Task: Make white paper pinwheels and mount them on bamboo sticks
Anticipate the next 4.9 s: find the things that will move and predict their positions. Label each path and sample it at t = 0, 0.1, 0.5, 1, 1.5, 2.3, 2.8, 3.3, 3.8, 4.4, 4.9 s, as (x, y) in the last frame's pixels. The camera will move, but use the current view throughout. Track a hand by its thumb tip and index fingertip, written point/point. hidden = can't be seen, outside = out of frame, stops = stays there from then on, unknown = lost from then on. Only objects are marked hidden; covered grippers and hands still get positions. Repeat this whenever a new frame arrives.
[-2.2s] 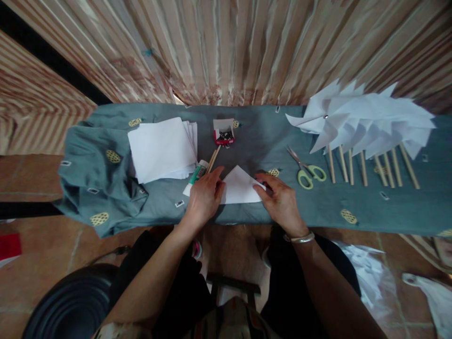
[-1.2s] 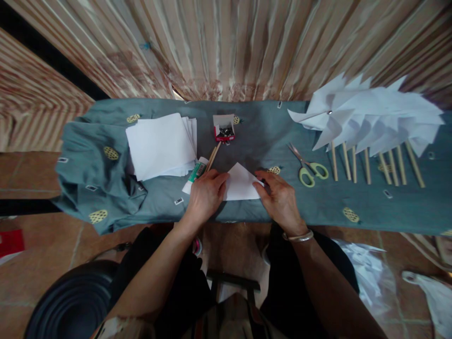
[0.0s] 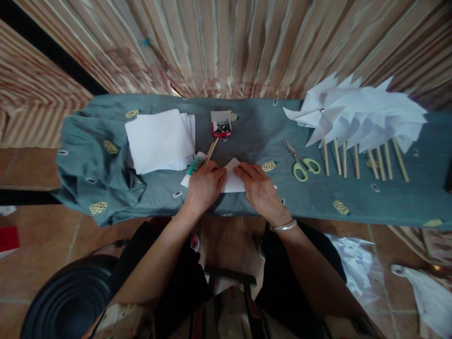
square white paper sheet: (234, 178) (235, 179) (231, 178) (230, 179) (237, 178) (240, 178) (249, 175) (257, 181) (255, 180) (257, 177) (249, 189)
left hand: (225, 174)/(225, 175) (228, 178)/(231, 174) (250, 213)/(246, 186) (224, 218)/(226, 193) (223, 216)/(225, 192) (223, 214)/(224, 191) (237, 205)/(230, 180) (237, 193)/(224, 163) (234, 183)/(239, 177) (240, 199)/(248, 196) (237, 202)/(248, 200)
right hand: (245, 180)/(231, 171) (245, 180)/(231, 171) (246, 180)/(232, 172) (233, 185)/(231, 171) (267, 183)/(266, 168) (267, 189)/(263, 182) (282, 180)/(280, 178) (297, 197)/(293, 190) (281, 211)/(273, 192) (269, 206)/(268, 186) (275, 207)/(260, 190)

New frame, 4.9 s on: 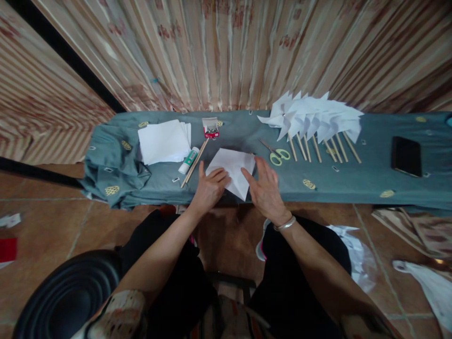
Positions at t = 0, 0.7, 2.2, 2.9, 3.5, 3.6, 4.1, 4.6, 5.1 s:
left hand: (224, 183)/(233, 182) (220, 189)/(226, 190) (241, 188)/(242, 174) (243, 184)/(244, 171) (244, 185)/(244, 172) (243, 185)/(243, 172) (244, 184)/(244, 171) (246, 188)/(242, 170) (247, 191)/(243, 170)
right hand: (253, 183)/(240, 170) (253, 191)/(245, 189) (251, 175)/(254, 182) (253, 175)/(253, 181) (253, 174)/(252, 178) (253, 174)/(252, 178) (252, 174)/(252, 178) (252, 174)/(251, 177) (241, 180)/(251, 167)

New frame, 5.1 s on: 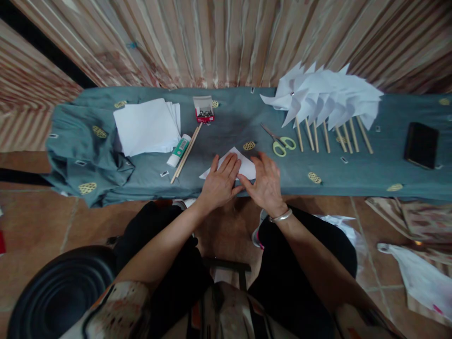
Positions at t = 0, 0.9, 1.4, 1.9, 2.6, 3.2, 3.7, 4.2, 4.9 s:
square white paper sheet: (235, 166) (235, 165) (238, 156) (230, 155) (198, 102) (200, 106) (214, 115) (214, 116) (213, 119)
green-handled scissors: (278, 142) (278, 142) (278, 142) (277, 145) (257, 155) (239, 177) stops
left hand: (245, 187)/(242, 163) (216, 192)/(209, 166) (210, 168)/(213, 161) (210, 158)/(205, 155) (173, 112)/(169, 113) (176, 118)/(173, 122) (190, 122)/(186, 131) (189, 124)/(186, 130) (186, 125)/(184, 131)
right hand: (239, 175)/(250, 158) (257, 177)/(258, 167) (264, 169)/(265, 166) (285, 149)/(281, 140) (259, 161)/(256, 157) (239, 187)/(224, 176) (241, 185)/(226, 176) (240, 185)/(226, 176) (237, 186)/(224, 178)

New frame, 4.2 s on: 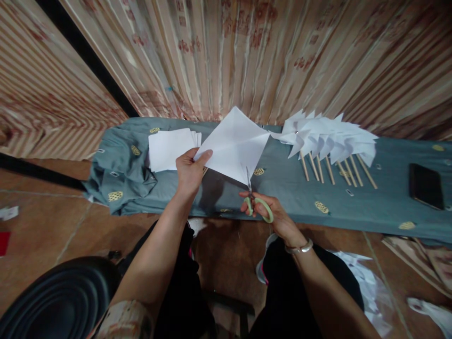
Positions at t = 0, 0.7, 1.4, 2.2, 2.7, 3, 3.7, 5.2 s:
square white paper sheet: (234, 146) (234, 148) (232, 149) (232, 149) (239, 155) (238, 156) (242, 159) (244, 162)
left hand: (215, 150)/(210, 154) (212, 151)/(208, 155) (212, 151)/(208, 154) (210, 152)/(208, 155) (216, 158)/(213, 159) (216, 157)/(213, 158) (220, 160)/(216, 163) (222, 164)/(219, 166)
right hand: (254, 204)/(239, 196) (250, 205)/(237, 197) (246, 207)/(236, 198) (244, 207)/(236, 200) (246, 205)/(238, 199) (246, 206)/(238, 199) (247, 204)/(241, 202) (248, 203)/(244, 206)

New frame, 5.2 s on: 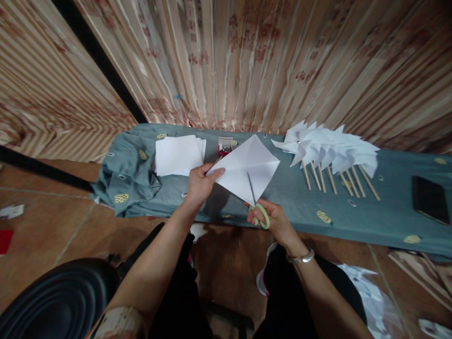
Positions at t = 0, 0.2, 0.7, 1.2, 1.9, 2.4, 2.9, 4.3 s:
square white paper sheet: (247, 169) (248, 171) (248, 170) (248, 170) (236, 168) (244, 196) (255, 170) (240, 153)
green-handled scissors: (256, 204) (256, 205) (256, 205) (256, 204) (298, 195) (282, 194) (280, 186) (251, 201)
left hand: (227, 170)/(223, 172) (227, 171)/(224, 172) (226, 171)/(223, 172) (227, 171)/(224, 172) (217, 170)/(212, 171) (231, 189)/(227, 188) (257, 201)/(249, 185) (235, 168)/(230, 159)
right hand: (251, 210)/(246, 212) (251, 210)/(248, 215) (250, 209)/(247, 214) (249, 209)/(247, 213) (283, 198)/(283, 193) (268, 200)/(274, 190) (268, 186)/(272, 181) (241, 206)/(243, 211)

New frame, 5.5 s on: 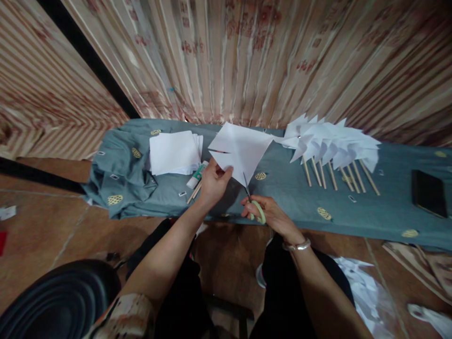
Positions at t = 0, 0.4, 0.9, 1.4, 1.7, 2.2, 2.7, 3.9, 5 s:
square white paper sheet: (240, 151) (240, 150) (239, 152) (238, 153) (237, 153) (236, 154) (236, 153) (243, 158) (244, 160)

